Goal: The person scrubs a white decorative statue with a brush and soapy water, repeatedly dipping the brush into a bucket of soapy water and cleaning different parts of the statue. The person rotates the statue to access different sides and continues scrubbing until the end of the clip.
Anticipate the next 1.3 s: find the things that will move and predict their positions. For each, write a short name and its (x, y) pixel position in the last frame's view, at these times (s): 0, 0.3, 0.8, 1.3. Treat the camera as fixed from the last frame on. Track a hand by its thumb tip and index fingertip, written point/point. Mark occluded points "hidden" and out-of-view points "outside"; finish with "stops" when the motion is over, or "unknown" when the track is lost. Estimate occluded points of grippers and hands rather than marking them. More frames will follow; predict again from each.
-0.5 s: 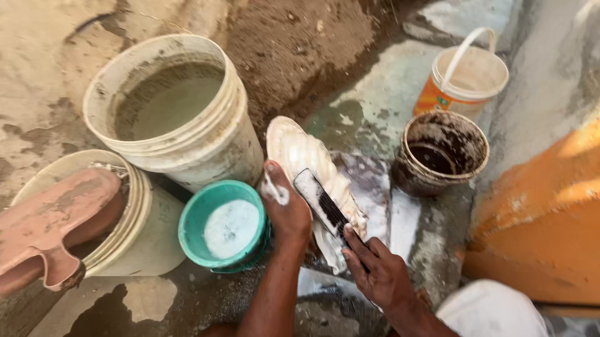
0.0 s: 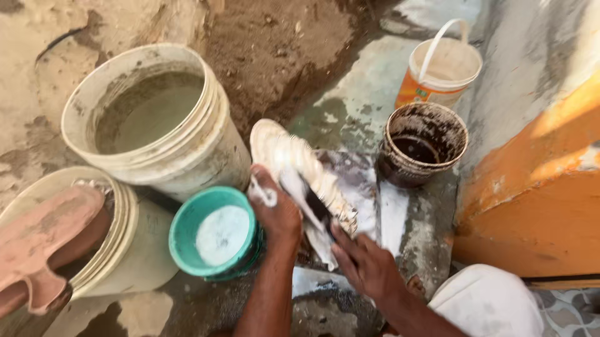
white decorative statue: (300, 187) (302, 186) (314, 184) (302, 191)
black scrub brush: (314, 208) (322, 212) (313, 183) (377, 206)
left hand: (266, 159)/(289, 173) (263, 155)/(289, 180) (274, 168)/(295, 173) (252, 182)/(276, 188)
right hand: (333, 235)/(332, 210) (329, 231)/(330, 205) (341, 241)/(341, 215) (386, 265)/(391, 240)

